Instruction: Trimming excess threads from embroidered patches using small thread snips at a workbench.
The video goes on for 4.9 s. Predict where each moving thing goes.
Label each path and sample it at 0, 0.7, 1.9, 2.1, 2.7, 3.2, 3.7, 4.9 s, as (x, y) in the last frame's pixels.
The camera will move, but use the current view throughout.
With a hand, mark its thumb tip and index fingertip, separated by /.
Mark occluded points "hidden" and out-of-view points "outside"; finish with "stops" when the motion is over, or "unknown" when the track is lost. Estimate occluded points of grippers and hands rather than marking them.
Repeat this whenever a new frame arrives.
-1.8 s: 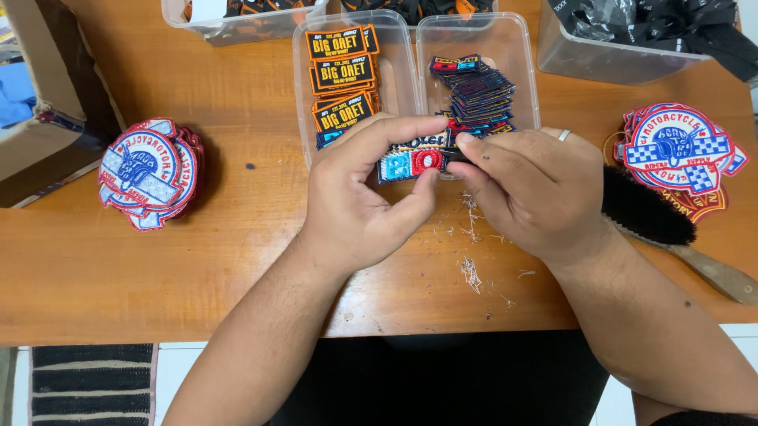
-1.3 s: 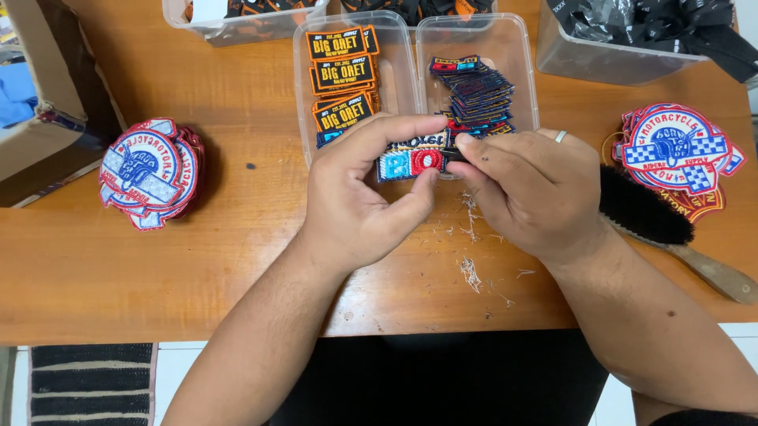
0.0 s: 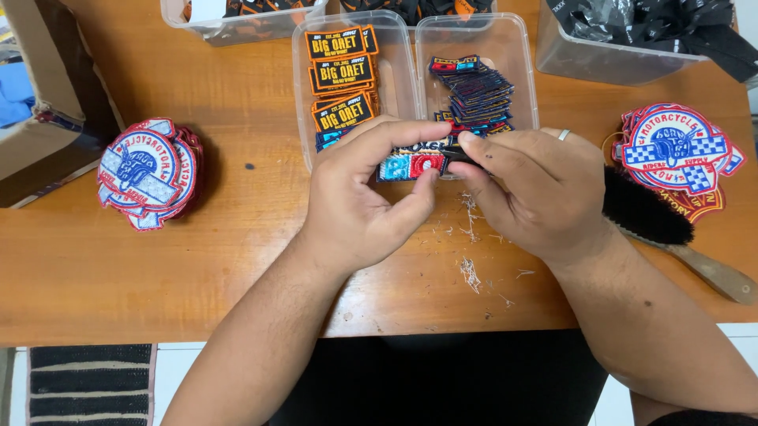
left hand: (429, 170)/(445, 131) (426, 168)/(443, 130) (430, 167)/(449, 136) (429, 167)/(446, 137) (427, 163)/(437, 145) stops
right hand: (459, 164)/(468, 142) (467, 158)/(482, 133) (462, 159)/(473, 138) (465, 160)/(475, 137) (459, 166)/(468, 145) (457, 167)/(466, 145) (456, 167)/(464, 149) (465, 168)/(476, 154)

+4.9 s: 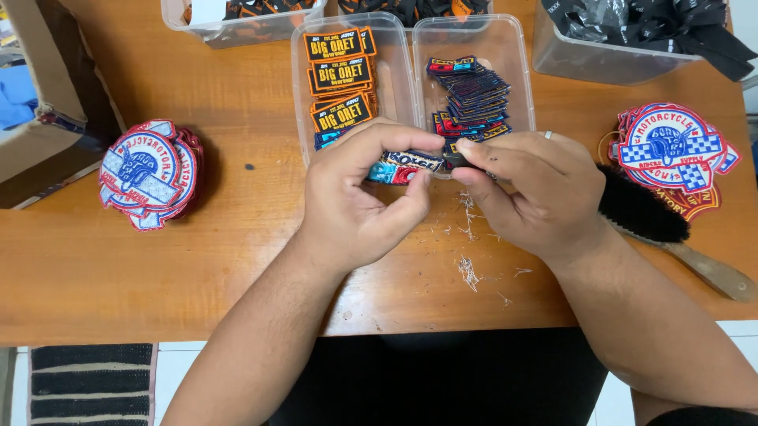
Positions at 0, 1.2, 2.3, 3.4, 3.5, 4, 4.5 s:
left hand: (423, 172)/(436, 146) (432, 160)/(429, 145) (435, 159)/(426, 148) (434, 165)/(428, 149) (433, 166)/(428, 149) (433, 167)/(428, 147) (431, 162)/(417, 142)

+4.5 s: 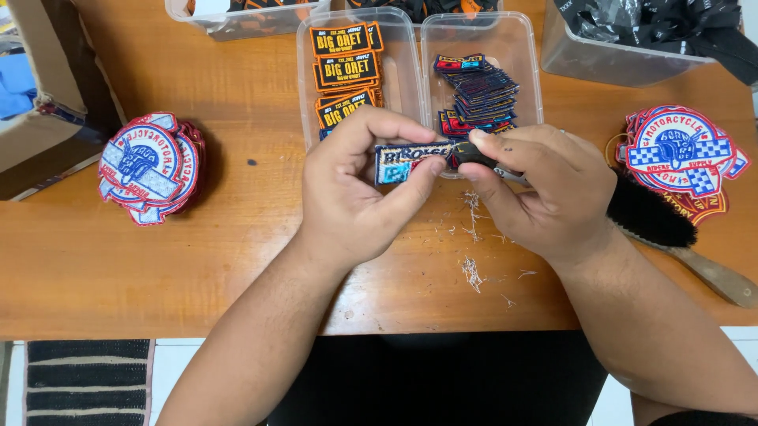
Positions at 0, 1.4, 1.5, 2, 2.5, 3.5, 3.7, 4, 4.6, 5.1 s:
small navy embroidered patch with red and cyan squares: (411, 162) (432, 176) (431, 174) (454, 162) (455, 161) (436, 137) stops
small black thread snips: (474, 154) (515, 177) (517, 178) (545, 157) (543, 156) (465, 155) stops
left hand: (439, 160)/(425, 138) (433, 154)/(465, 110) (438, 159)/(471, 114) (431, 180)/(451, 121) (427, 187)/(450, 128) (418, 138)/(416, 110) (420, 138)/(421, 109) (416, 137)/(425, 113) (416, 138)/(425, 115) (412, 131)/(420, 111)
right hand: (468, 165)/(481, 140) (449, 208)/(468, 177) (455, 183)/(471, 183) (501, 144)/(499, 167) (497, 140)/(499, 158) (455, 165)/(467, 139) (458, 166)/(468, 139) (458, 163)/(466, 142) (456, 162)/(468, 148) (459, 161)/(469, 148)

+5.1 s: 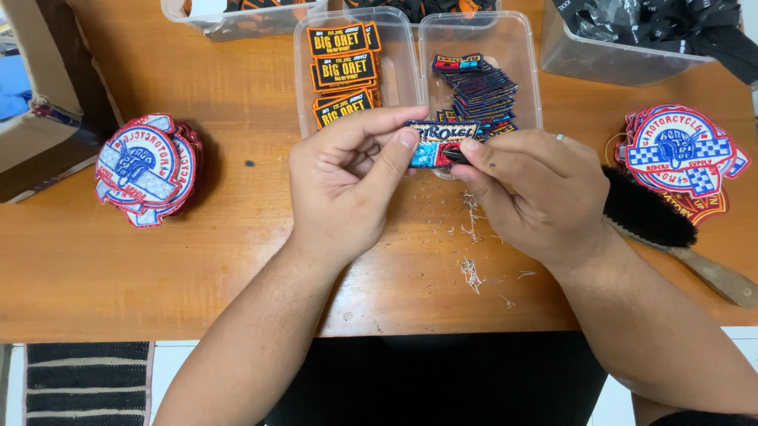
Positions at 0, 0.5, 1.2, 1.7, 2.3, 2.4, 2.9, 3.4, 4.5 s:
small navy embroidered patch with red and cyan squares: (439, 144) (441, 148) (441, 151) (442, 158) (444, 158) (444, 156) (432, 111) (437, 119) (438, 121)
left hand: (413, 136)/(421, 115) (417, 139)/(425, 116) (419, 140)/(427, 119) (419, 147)/(432, 125) (424, 149)/(437, 126) (421, 144)/(431, 125) (417, 144)/(409, 126) (435, 155)/(425, 136) (437, 157)/(426, 141)
right hand: (460, 165)/(470, 152) (457, 170)/(466, 154) (457, 171)/(467, 153) (454, 178)/(469, 163) (458, 178)/(473, 166) (462, 176)/(474, 161) (461, 170)/(474, 152) (467, 161)/(485, 142) (468, 159)/(486, 142)

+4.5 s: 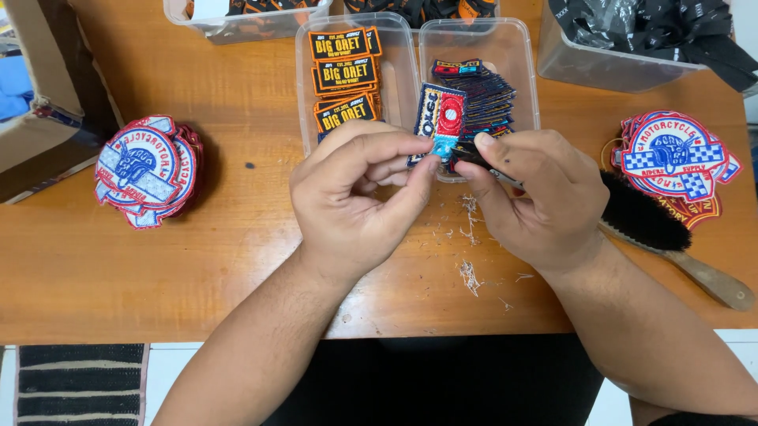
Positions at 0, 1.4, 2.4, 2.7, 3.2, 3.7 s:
right hand: (467, 163)/(485, 146) (465, 164)/(487, 146) (468, 166)/(489, 140) (468, 166)/(490, 139) (468, 166)/(493, 141) (474, 166)/(502, 142)

